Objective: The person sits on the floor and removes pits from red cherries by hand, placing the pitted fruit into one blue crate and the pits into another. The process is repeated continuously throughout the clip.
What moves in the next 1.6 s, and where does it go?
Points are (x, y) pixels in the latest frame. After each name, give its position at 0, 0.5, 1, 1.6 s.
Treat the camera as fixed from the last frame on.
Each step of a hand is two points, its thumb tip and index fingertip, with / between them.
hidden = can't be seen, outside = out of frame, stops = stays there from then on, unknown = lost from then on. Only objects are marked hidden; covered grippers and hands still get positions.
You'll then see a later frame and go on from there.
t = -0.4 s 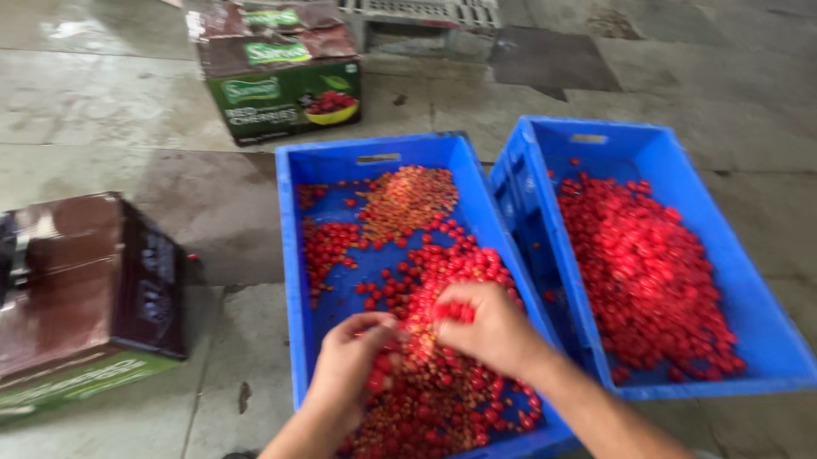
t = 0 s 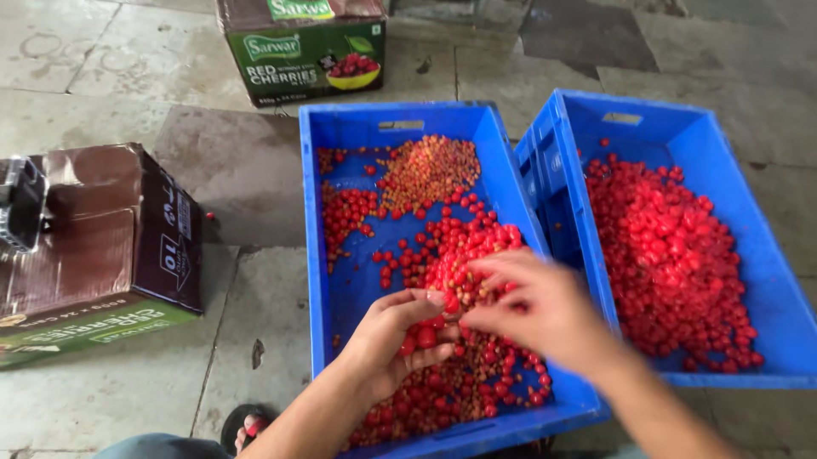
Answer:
left hand: (430, 304)/(437, 301) (417, 309)/(419, 316) (431, 298)/(436, 302) (436, 298)/(447, 302)
right hand: (483, 315)/(482, 275) (430, 330)/(435, 320) (454, 318)/(448, 313) (455, 320)/(442, 313)

